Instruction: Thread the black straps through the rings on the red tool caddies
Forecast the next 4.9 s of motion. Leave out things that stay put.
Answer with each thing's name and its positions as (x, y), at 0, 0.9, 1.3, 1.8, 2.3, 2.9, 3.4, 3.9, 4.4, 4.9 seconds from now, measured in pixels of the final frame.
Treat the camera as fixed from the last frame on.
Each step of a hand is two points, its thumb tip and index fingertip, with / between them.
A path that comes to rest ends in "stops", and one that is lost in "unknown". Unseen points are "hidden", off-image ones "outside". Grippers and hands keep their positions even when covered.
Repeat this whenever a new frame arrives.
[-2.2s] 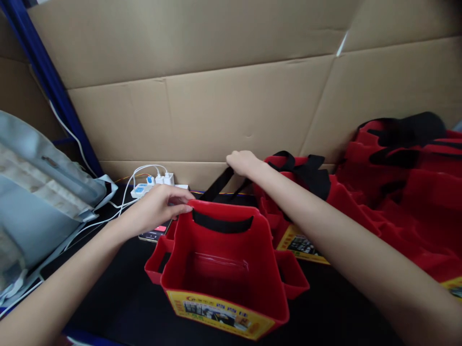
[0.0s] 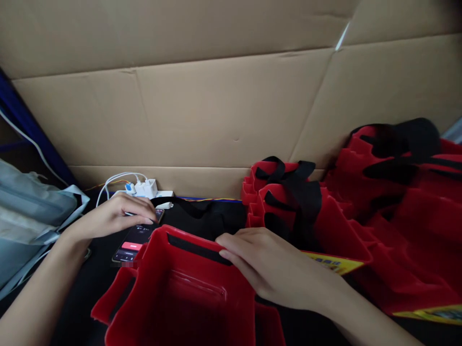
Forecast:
red tool caddy with yellow label: (188, 300) (182, 304) (179, 310) (186, 298) (189, 305) (185, 308) (180, 324) (182, 324) (187, 315) (194, 322)
black strap with metal rings: (202, 221) (210, 227) (211, 228) (201, 221) (193, 219) (213, 228) (225, 221) (228, 214) (230, 209) (223, 181)
left hand: (150, 220)/(154, 228) (193, 263)/(191, 264) (178, 261)/(173, 271) (150, 234)/(142, 237) (157, 226)/(160, 231) (178, 245)/(193, 220) (182, 258)/(177, 258) (182, 259)/(178, 257) (182, 255)/(177, 255) (190, 264)/(189, 258)
right hand: (225, 251)/(230, 261) (228, 256)/(219, 256) (236, 234)/(228, 247) (235, 236)/(221, 240) (221, 253)/(200, 245) (241, 256)/(226, 256) (242, 200)/(228, 205) unknown

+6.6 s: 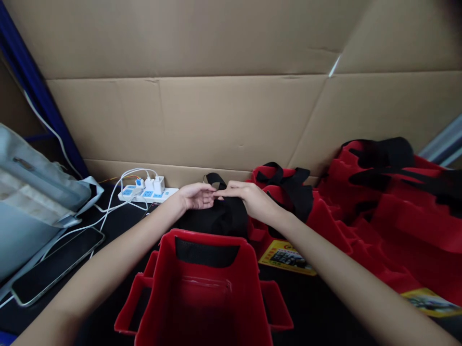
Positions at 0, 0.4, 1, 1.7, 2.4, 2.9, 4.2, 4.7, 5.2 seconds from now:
black strap with metal rings: (218, 204) (217, 208) (216, 203) (219, 211) (221, 203) (224, 203) (214, 206) (214, 207) (217, 193)
right hand: (234, 195)/(213, 195) (229, 205)/(212, 208) (235, 197)/(220, 190) (238, 193)/(231, 192) (226, 185)/(230, 193) (230, 183)/(236, 193) (214, 192)/(217, 190) (216, 191)/(214, 194) (237, 175)/(242, 178)

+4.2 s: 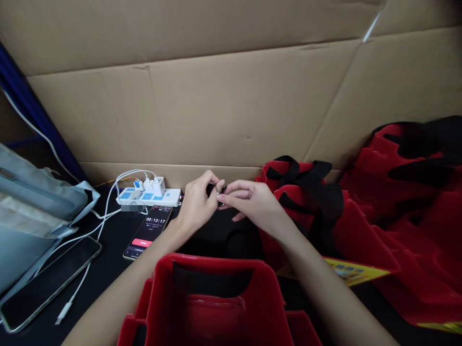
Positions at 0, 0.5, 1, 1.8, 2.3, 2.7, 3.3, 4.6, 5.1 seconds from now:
black strap with metal rings: (219, 213) (219, 214) (222, 196) (221, 207) (211, 196) (224, 194) (218, 213) (225, 209) (224, 215)
left hand: (221, 183)/(220, 189) (223, 184)/(220, 190) (210, 181)/(222, 181) (223, 183)/(231, 188) (204, 177)/(217, 173) (211, 183)/(224, 185) (218, 186)/(207, 193) (224, 203)/(232, 200) (226, 204)/(226, 198)
right hand: (218, 196)/(222, 194) (221, 195)/(219, 198) (246, 175)/(251, 178) (219, 205)/(224, 201) (228, 192)/(228, 195) (241, 180)/(235, 189) (225, 201)/(219, 192) (231, 202)/(224, 197) (231, 205)/(225, 205)

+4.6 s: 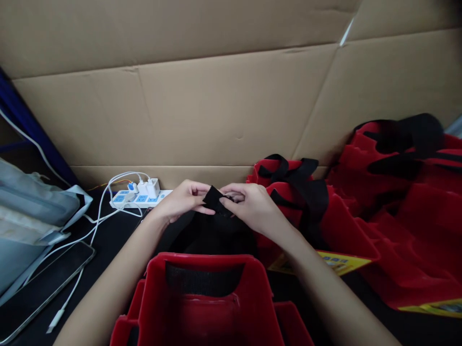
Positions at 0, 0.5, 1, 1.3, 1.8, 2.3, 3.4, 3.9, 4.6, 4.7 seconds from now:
black strap with metal rings: (217, 208) (216, 213) (220, 219) (217, 212) (219, 211) (220, 201) (218, 202) (218, 205) (209, 167) (215, 230)
left hand: (216, 202)/(224, 199) (218, 203)/(218, 197) (217, 210)/(216, 207) (214, 197)/(212, 198) (214, 195)/(212, 195) (212, 187)/(217, 188) (179, 200)/(181, 189) (212, 206)/(205, 211) (158, 159)/(163, 168) (144, 185)/(151, 195)
right hand: (223, 200)/(216, 196) (222, 204)/(217, 204) (219, 206)/(224, 207) (223, 211)/(226, 207) (228, 202)/(221, 208) (235, 199)/(227, 205) (230, 195)/(229, 184) (230, 197)/(230, 187) (256, 157)/(244, 158) (301, 182)/(286, 221)

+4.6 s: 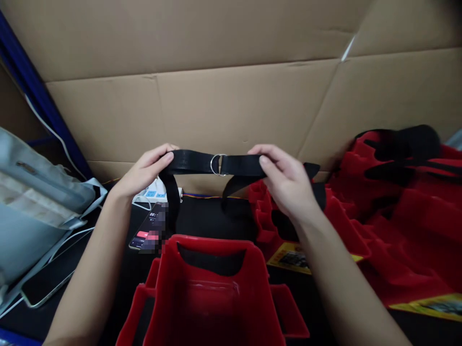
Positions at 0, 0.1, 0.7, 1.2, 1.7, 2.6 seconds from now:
red tool caddy with yellow label: (212, 296) (212, 296) (212, 296) (212, 296) (212, 296) (206, 287)
black strap with metal rings: (218, 164) (225, 210) (212, 273) (210, 292) (203, 304) (210, 277)
left hand: (174, 156)/(178, 164) (171, 173)/(174, 183) (159, 233)/(158, 227) (205, 285)/(206, 262) (160, 312)/(185, 263) (169, 343)/(146, 258)
right hand: (260, 158)/(249, 158) (291, 174)/(279, 200) (249, 243)/(242, 235) (239, 310)/(226, 308) (251, 270)/(245, 252) (287, 345)/(269, 338)

